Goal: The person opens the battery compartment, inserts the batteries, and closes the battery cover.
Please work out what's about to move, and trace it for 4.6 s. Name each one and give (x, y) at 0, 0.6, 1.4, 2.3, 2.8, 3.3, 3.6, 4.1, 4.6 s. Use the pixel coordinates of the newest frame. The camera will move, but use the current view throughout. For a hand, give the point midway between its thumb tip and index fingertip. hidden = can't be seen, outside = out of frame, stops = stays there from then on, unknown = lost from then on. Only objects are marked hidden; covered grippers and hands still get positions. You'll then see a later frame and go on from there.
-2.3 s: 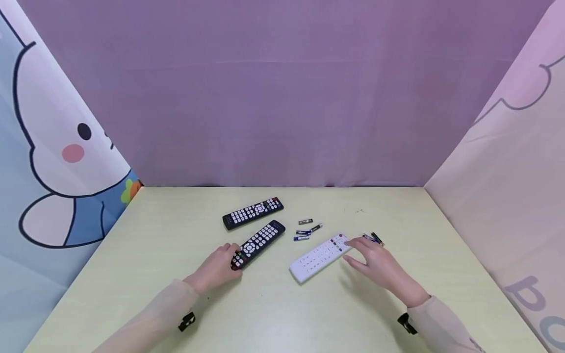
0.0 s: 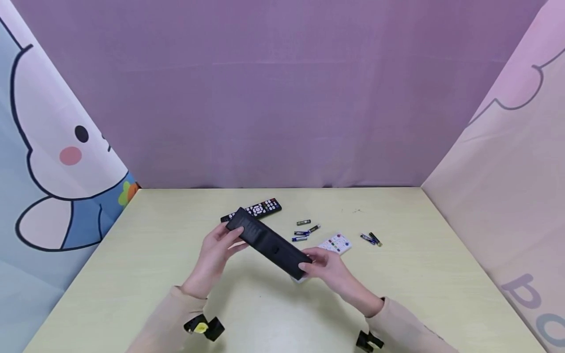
black battery cover: (288, 260) (280, 265) (279, 271) (284, 268) (283, 268) (284, 269) (284, 269) (288, 268) (292, 267)
right hand: (298, 261) (289, 271) (287, 278) (277, 268) (274, 269) (276, 272) (276, 272) (277, 271) (282, 265)

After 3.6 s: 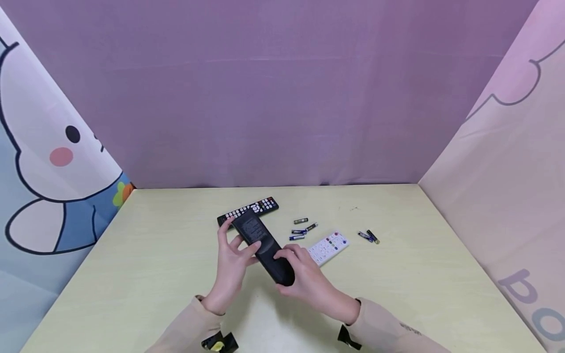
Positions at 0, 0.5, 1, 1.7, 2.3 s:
black battery cover: (281, 270) (285, 268) (289, 267) (287, 261) (296, 254)
right hand: (274, 273) (275, 271) (279, 265) (283, 261) (292, 256)

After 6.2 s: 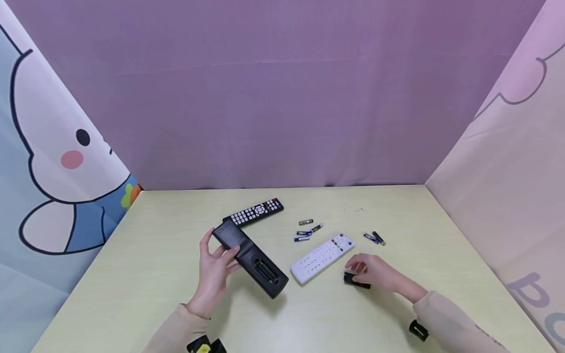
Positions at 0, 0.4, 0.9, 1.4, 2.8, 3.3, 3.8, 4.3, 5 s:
blue and silver battery: (371, 237) (371, 237) (371, 237) (371, 237) (365, 239) (365, 236) (360, 233) (347, 239) (321, 249)
right hand: (348, 275) (353, 261) (362, 245) (366, 236) (363, 241) (362, 237) (358, 234) (345, 237) (319, 251)

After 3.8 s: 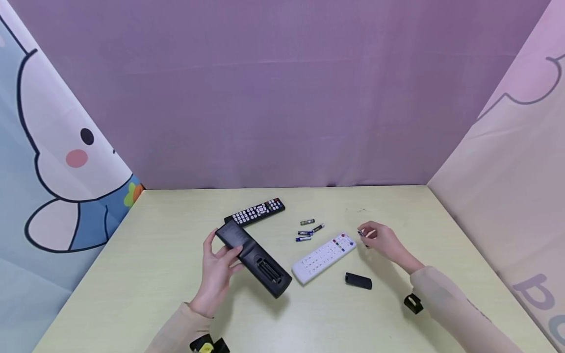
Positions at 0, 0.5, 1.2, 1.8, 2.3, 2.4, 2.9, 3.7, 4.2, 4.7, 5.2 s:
black remote control: (253, 258) (256, 258) (262, 259) (265, 257) stops
blue and silver battery: (362, 233) (349, 239) (322, 249) (308, 256) (300, 261) (300, 261) (296, 265) (289, 267) (289, 266) (287, 270) (288, 271)
left hand: (225, 239) (228, 239) (233, 240) (235, 239) (237, 238) stops
right hand: (359, 234) (346, 237) (321, 251) (306, 259) (298, 263) (297, 263) (295, 267) (292, 274) stops

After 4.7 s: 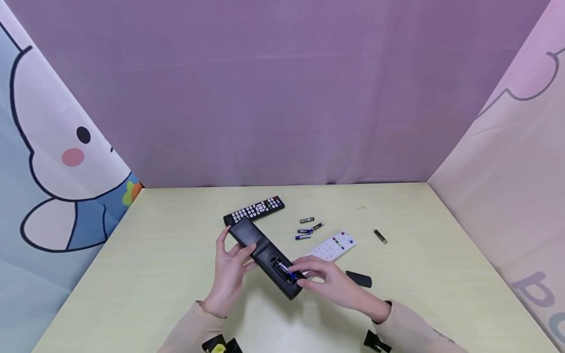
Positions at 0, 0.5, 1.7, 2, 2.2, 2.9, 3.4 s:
right hand: (292, 276) (292, 276) (290, 280) (290, 280) (289, 281) (293, 271) (312, 256)

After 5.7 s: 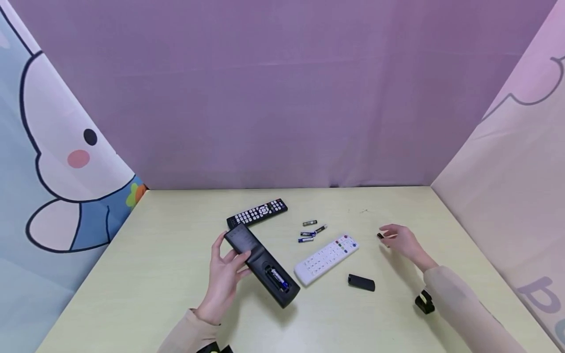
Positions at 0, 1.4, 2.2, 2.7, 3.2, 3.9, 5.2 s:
black and gold battery: (381, 237) (382, 237) (377, 231) (366, 231) (356, 234) (340, 245) (320, 255)
right hand: (380, 235) (380, 238) (375, 230) (364, 228) (354, 232) (338, 242) (319, 246)

